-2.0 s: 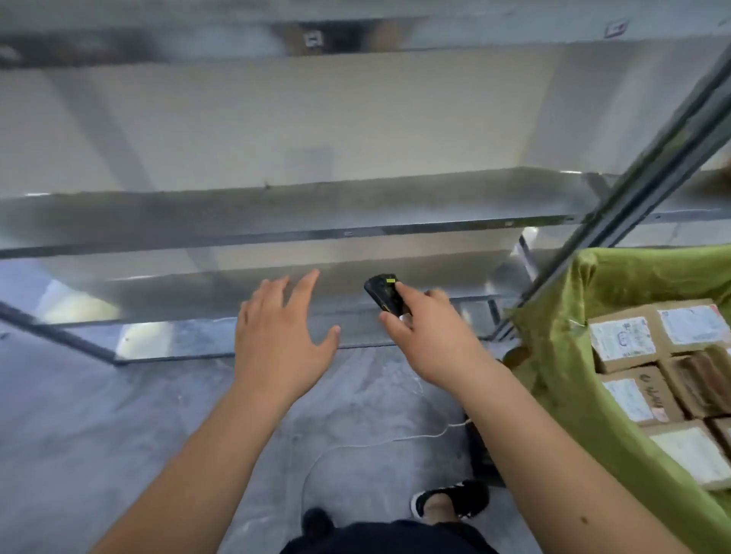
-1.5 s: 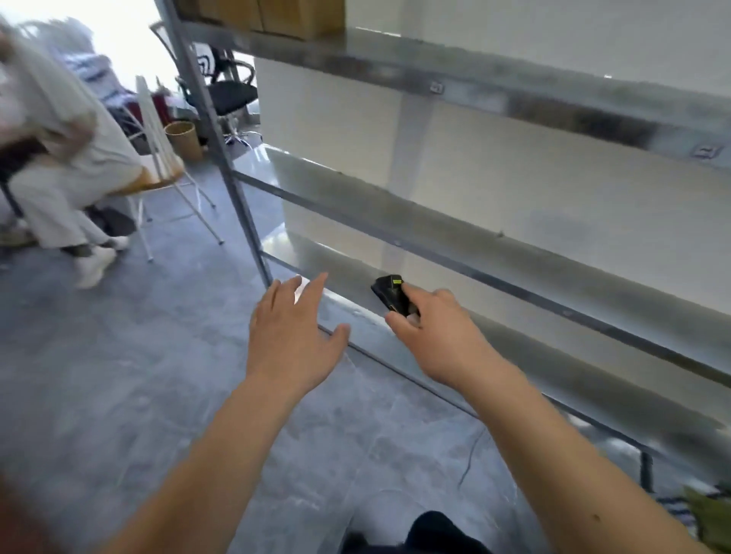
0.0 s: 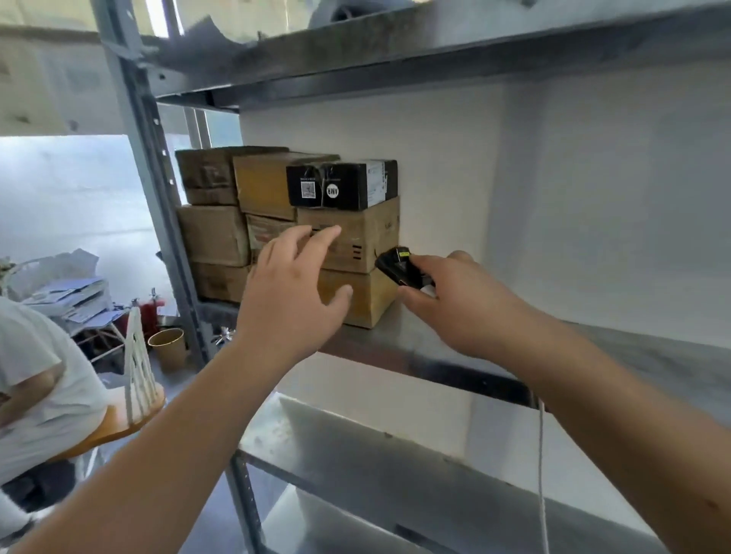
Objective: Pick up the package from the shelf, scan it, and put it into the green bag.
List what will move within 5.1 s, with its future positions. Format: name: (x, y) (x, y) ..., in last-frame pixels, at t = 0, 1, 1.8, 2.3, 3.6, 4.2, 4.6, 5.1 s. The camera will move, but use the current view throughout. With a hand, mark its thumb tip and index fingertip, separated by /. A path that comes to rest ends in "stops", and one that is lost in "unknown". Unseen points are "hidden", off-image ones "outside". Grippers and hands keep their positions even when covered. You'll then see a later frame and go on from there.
black handheld barcode scanner: (401, 267) (386, 198) (515, 207) (605, 334) (544, 386) (508, 468) (516, 485) outside
black box with white label: (343, 184) (335, 176) (421, 196) (524, 333) (532, 314) (529, 324) (530, 325) outside
left hand: (346, 284)/(331, 227) (355, 165)/(321, 156) (427, 215)/(410, 183) (487, 344)/(499, 329) (520, 372)/(523, 279) (507, 374)/(521, 289) (507, 376)/(523, 290) (700, 521)/outside
right hand: (399, 281)/(405, 275) (374, 207)/(391, 203) (502, 218)/(509, 236) (592, 347)/(602, 359) (539, 400)/(552, 389) (501, 485)/(527, 491) (507, 500)/(532, 518) outside

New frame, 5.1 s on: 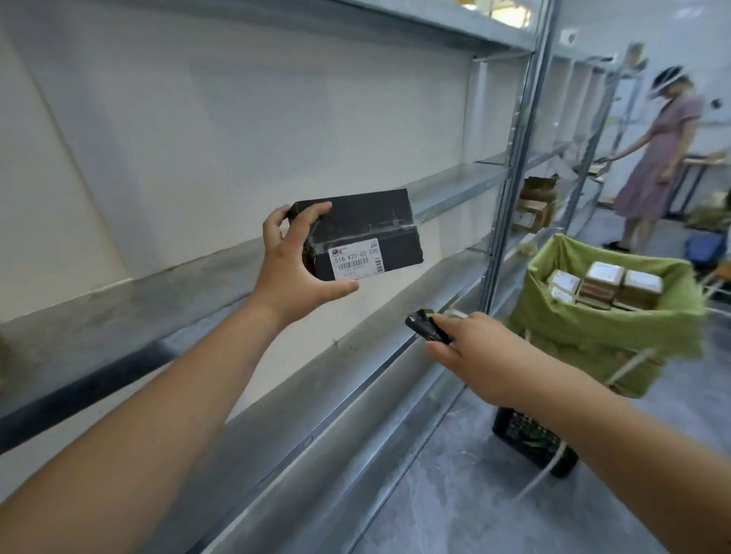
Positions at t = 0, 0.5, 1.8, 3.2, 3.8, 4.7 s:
black handheld barcode scanner: (426, 326) (593, 323) (614, 270) (597, 262) (583, 266) (553, 276)
black box with white label: (360, 235) (538, 269) (588, 260) (571, 270) stops
left hand: (356, 290)/(335, 211) (539, 299)/(533, 242) (588, 261)/(574, 237) (570, 269)/(562, 266) (564, 267)/(558, 253) (547, 288)/(524, 276)
right hand: (427, 340)/(437, 342) (591, 330)/(595, 334) (609, 271)/(613, 277) (596, 262)/(598, 267) (580, 266)/(590, 265) (559, 279)/(549, 271)

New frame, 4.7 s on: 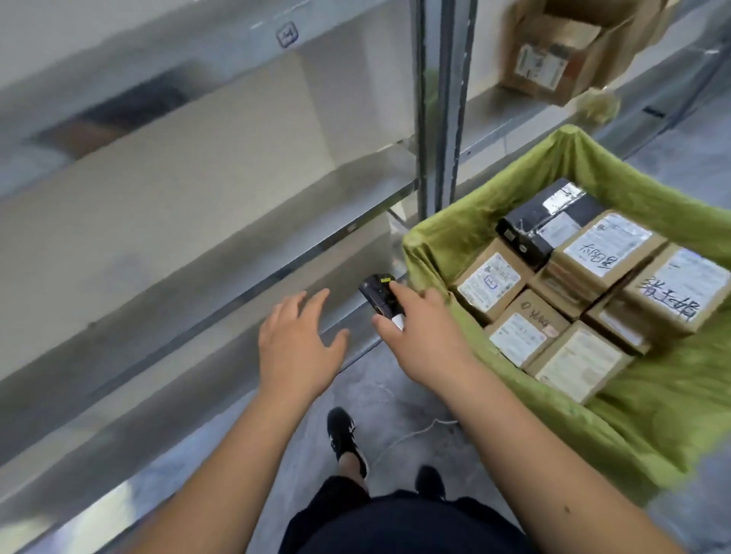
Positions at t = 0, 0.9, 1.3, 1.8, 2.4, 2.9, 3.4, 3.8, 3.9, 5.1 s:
black handheld barcode scanner: (383, 296) outside outside outside hidden outside outside outside outside outside
left hand: (347, 327)/(324, 287) outside outside outside unknown
right hand: (375, 313)/(392, 277) outside outside outside unknown

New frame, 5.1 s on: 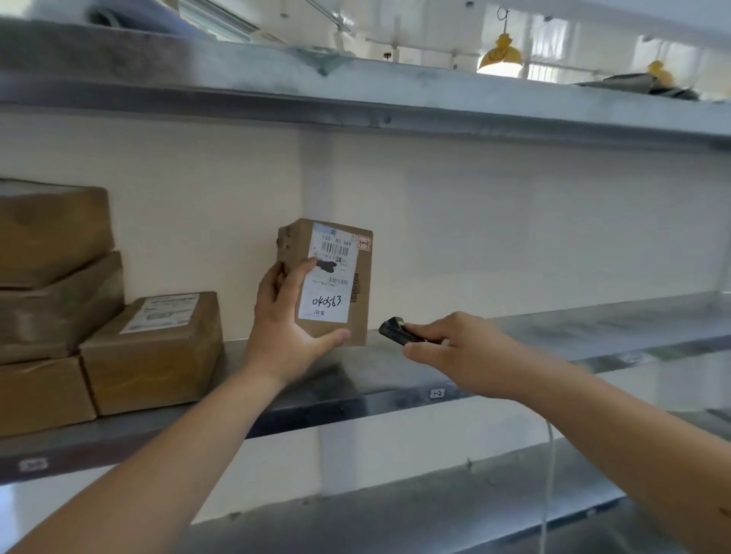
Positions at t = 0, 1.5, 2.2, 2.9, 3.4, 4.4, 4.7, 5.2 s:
black handheld barcode scanner: (401, 332) (681, 537) outside outside outside outside outside outside
brown cardboard box marked 040563: (329, 281) (565, 400) outside outside outside outside outside outside
left hand: (349, 333)/(314, 259) (585, 493)/(541, 355) outside outside outside outside outside outside
right hand: (405, 341)/(396, 338) (669, 549)/(660, 520) outside outside outside outside outside outside

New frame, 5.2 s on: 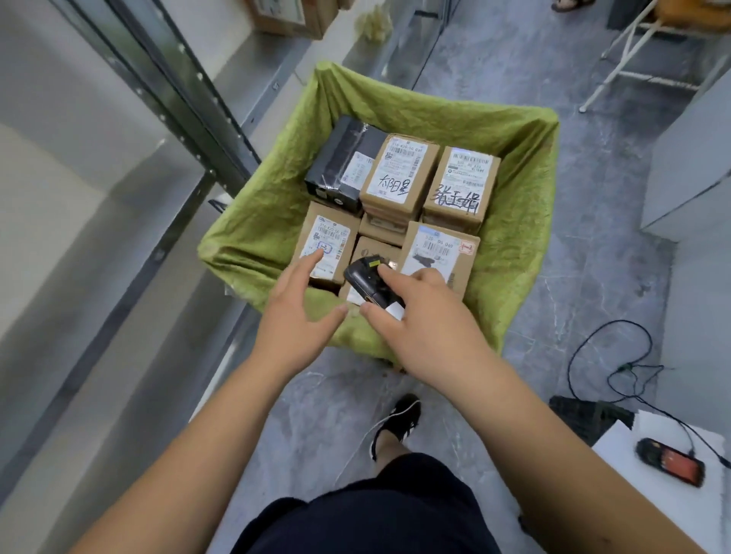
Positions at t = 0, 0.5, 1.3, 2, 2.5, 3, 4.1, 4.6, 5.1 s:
black handheld barcode scanner: (371, 281) (106, 543) hidden hidden hidden hidden hidden hidden hidden
left hand: (343, 306)/(319, 250) outside unknown
right hand: (363, 301)/(382, 257) outside/(109, 499) unknown

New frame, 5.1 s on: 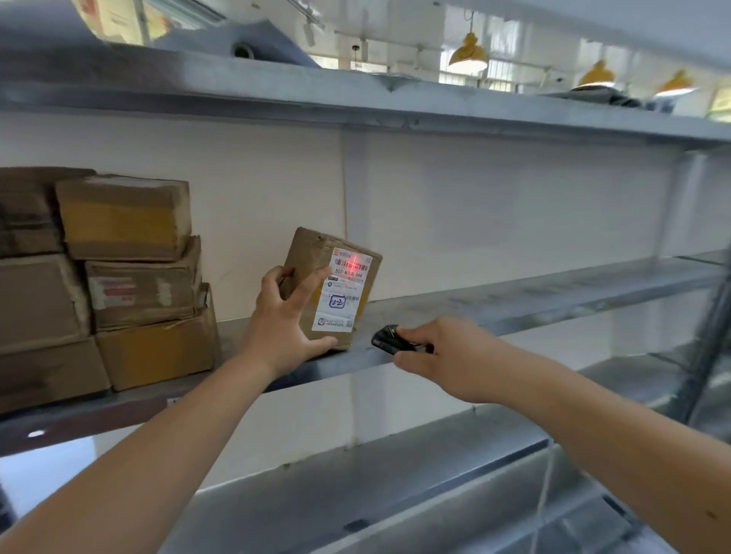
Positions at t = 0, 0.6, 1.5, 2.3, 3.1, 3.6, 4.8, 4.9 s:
black handheld barcode scanner: (394, 340) (432, 362) outside outside outside outside outside outside
yellow-taped cardboard box marked 2-2: (331, 288) (370, 297) outside outside outside outside outside outside
left hand: (336, 341)/(327, 268) (375, 358)/(352, 269) outside/(728, 438) outside outside outside outside outside
right hand: (394, 350)/(391, 337) (429, 378)/(428, 372) outside outside outside outside outside outside

